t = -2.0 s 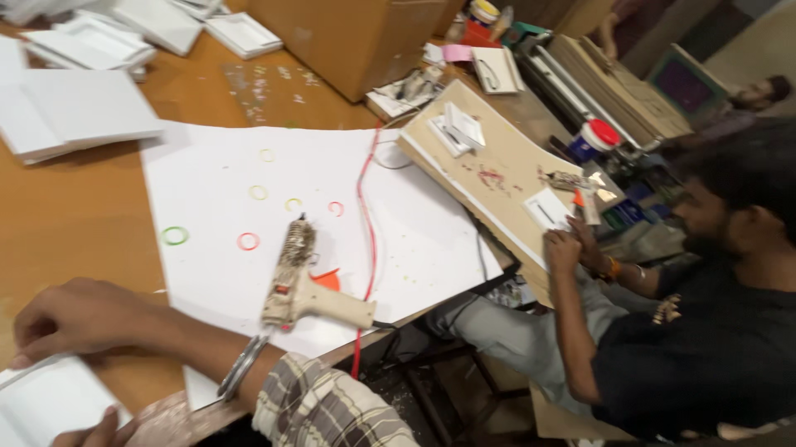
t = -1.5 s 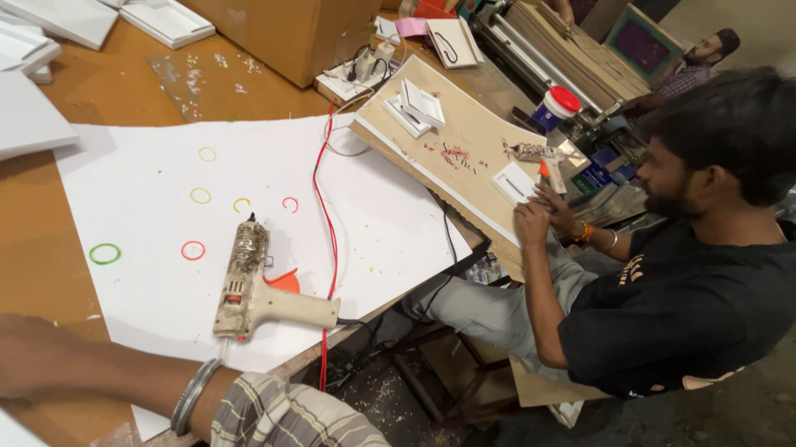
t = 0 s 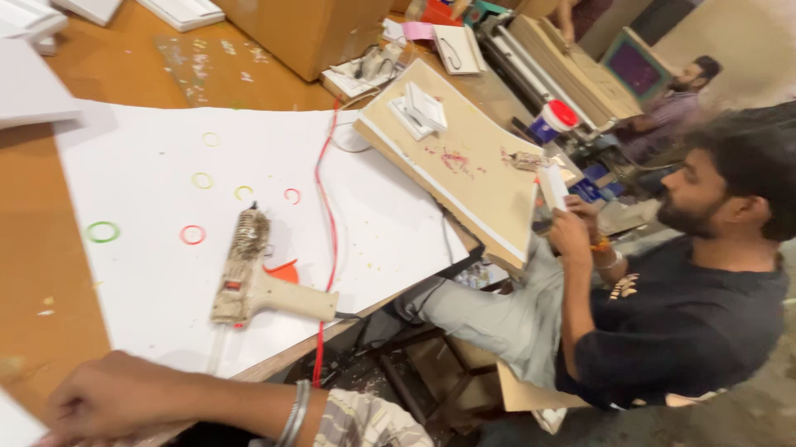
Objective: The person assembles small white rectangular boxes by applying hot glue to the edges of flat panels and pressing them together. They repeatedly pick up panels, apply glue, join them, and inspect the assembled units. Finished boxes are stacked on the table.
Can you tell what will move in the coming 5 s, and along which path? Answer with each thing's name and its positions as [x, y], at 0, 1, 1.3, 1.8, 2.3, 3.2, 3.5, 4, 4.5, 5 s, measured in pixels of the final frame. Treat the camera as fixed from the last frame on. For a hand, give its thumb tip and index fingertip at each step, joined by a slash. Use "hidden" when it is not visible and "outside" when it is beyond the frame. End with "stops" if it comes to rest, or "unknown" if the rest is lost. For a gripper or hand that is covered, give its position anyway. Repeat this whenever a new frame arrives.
white rectangular box: [15, 427] outside outside outside outside outside outside outside outside outside
left hand: outside/[94, 411] outside outside outside outside outside outside outside outside outside
right hand: [55, 441]/[94, 436] [57, 391]/[88, 391] [81, 367]/[103, 377] [96, 439]/[116, 425] outside [121, 446]/[98, 422] outside outside outside outside/[173, 428]

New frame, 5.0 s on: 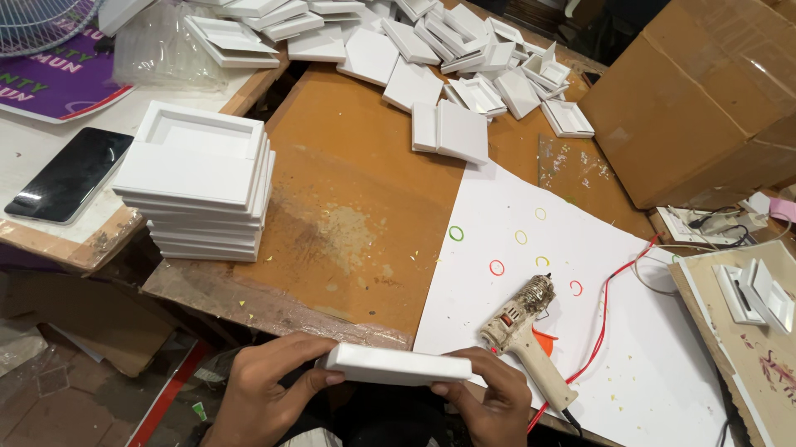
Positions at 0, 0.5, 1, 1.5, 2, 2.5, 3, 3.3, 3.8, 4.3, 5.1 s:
white rectangular box: [398, 364] [394, 347] [394, 319] [405, 313] [401, 314] [412, 315] [418, 315] [407, 313] [420, 318] [405, 325] [386, 339]
left hand: [335, 374]/[332, 349] [338, 343]/[348, 301] [331, 333]/[345, 298] [344, 348]/[357, 314] [358, 368]/[362, 310] [335, 352]/[353, 325] [351, 366]/[370, 339] [353, 356]/[365, 334] [364, 362]/[374, 348] [354, 349]/[354, 324] [347, 328]/[341, 330]
right hand: [437, 383]/[441, 363] [453, 366]/[459, 361] [443, 357]/[444, 331] [450, 352]/[451, 328] [445, 356]/[448, 332] [459, 357]/[457, 333] [463, 358]/[462, 335] [471, 351]/[455, 334] [431, 368]/[460, 331] [434, 378]/[442, 341] [442, 371]/[444, 349]

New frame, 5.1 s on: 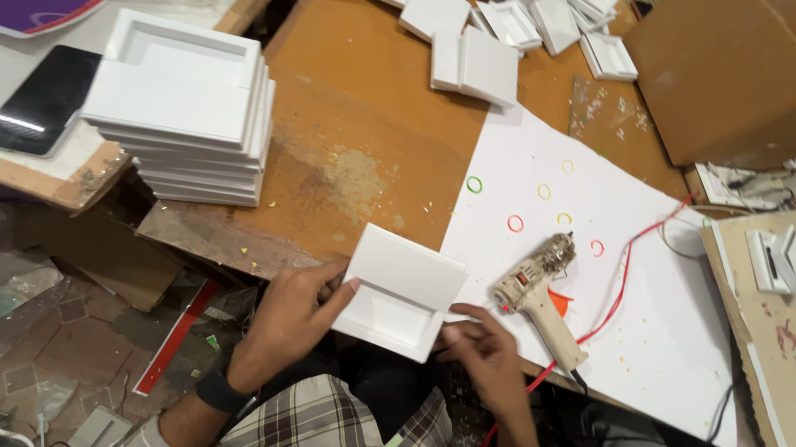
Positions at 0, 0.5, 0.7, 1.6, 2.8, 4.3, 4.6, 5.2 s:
white rectangular box: [396, 293] [353, 249] [353, 247] [374, 256] [372, 257] [362, 246] stops
beige hot glue gun with orange trigger: [532, 277] [532, 277] [523, 272] [418, 332] [478, 332] [493, 269] stops
left hand: [355, 282]/[348, 282] [387, 248]/[408, 241] [367, 288]/[386, 240] [397, 237]/[373, 247] [397, 239]/[369, 256] [361, 318]/[353, 269] [356, 322]/[348, 276] [345, 309]/[306, 248]
right hand: [451, 328]/[454, 306] [499, 322]/[552, 284] [511, 311]/[546, 281] [420, 371]/[404, 353] [481, 373]/[465, 377] [368, 320]/[381, 267] [384, 310]/[403, 255] [406, 273]/[421, 259]

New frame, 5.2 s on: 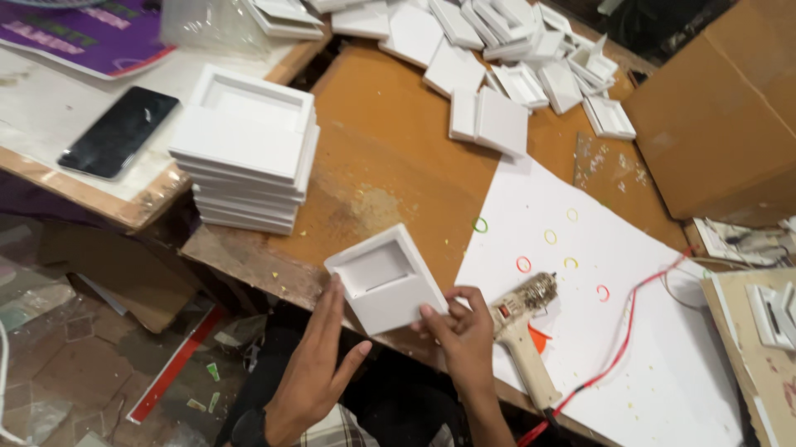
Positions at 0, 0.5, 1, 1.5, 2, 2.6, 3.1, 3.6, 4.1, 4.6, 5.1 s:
white rectangular box: [387, 279] [279, 108] [233, 117] stops
beige hot glue gun with orange trigger: [516, 310] [516, 310] [516, 310] [516, 310] [516, 310] [516, 310] [516, 310] [516, 310] [516, 310] [516, 310] [521, 330]
white rectangular box: [502, 122] [502, 122] [502, 122] [502, 122] [502, 130] [405, 331] [402, 321] [398, 297] [404, 286] [380, 278] [387, 263]
left hand: [369, 337]/[337, 276] [218, 110]/[218, 79] [219, 118]/[211, 90] [391, 297]/[385, 272] [384, 293]/[381, 272] [386, 329]/[387, 277] [381, 332]/[351, 262] [372, 296]/[357, 246] [369, 332]/[381, 316] [335, 293]/[351, 275] [395, 315]/[392, 304]
right hand: [426, 306]/[440, 294] [435, 324]/[438, 301] [452, 339]/[451, 328] [475, 178]/[466, 157] [500, 149]/[512, 133] [448, 328]/[472, 291] [439, 321]/[449, 304] [429, 313]/[441, 293] [420, 335]/[407, 317] [492, 351]/[543, 323] [505, 369]/[514, 337]

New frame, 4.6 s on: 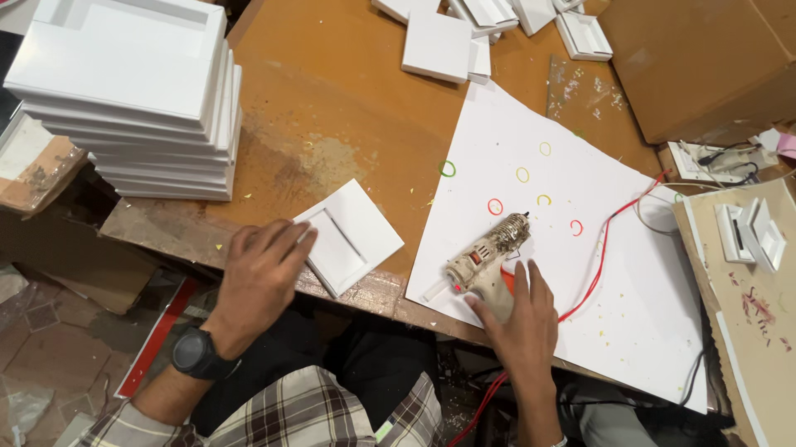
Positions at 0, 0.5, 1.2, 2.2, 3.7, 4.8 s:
beige hot glue gun with orange trigger: [485, 257] [497, 279] [449, 323] [429, 338] [458, 321] [502, 338]
white rectangular box: [347, 237] [354, 221] [357, 229] [355, 231] [343, 237] [348, 238]
left hand: [300, 258]/[315, 237] [368, 274]/[364, 263] [361, 272]/[361, 269] [360, 270]/[360, 270] [374, 262]/[369, 264] [323, 285]/[333, 275]
right hand: [471, 299]/[521, 266] [485, 316]/[493, 283] [440, 366]/[424, 348] [423, 380]/[405, 366] [447, 357]/[428, 341] [492, 380]/[465, 349]

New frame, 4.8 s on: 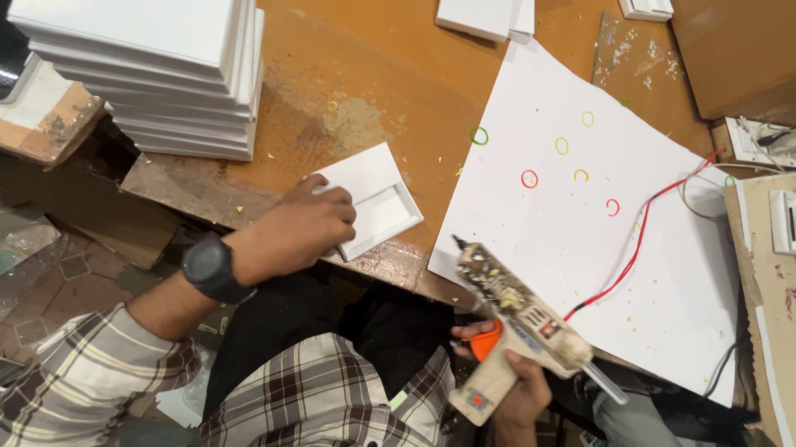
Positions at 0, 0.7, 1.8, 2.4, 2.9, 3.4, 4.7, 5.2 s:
beige hot glue gun with orange trigger: [527, 314] [464, 297] [573, 282] [555, 236] stops
white rectangular box: [366, 201] [332, 206] [336, 205] [367, 231] [390, 284] [391, 293] [390, 292] [391, 302]
left hand: [338, 249]/[348, 240] [374, 234]/[376, 235] [375, 244]/[380, 226] [350, 190]/[337, 172] [349, 252]/[349, 231] [354, 261]/[357, 235] [348, 284]/[357, 245] [362, 311]/[367, 264]
right hand: [509, 356]/[481, 322] [451, 336]/[431, 319] [545, 313]/[550, 283] [400, 249]/[415, 232] [435, 280]/[449, 292] [451, 282]/[447, 265] [437, 300]/[437, 281] [402, 312]/[431, 259]

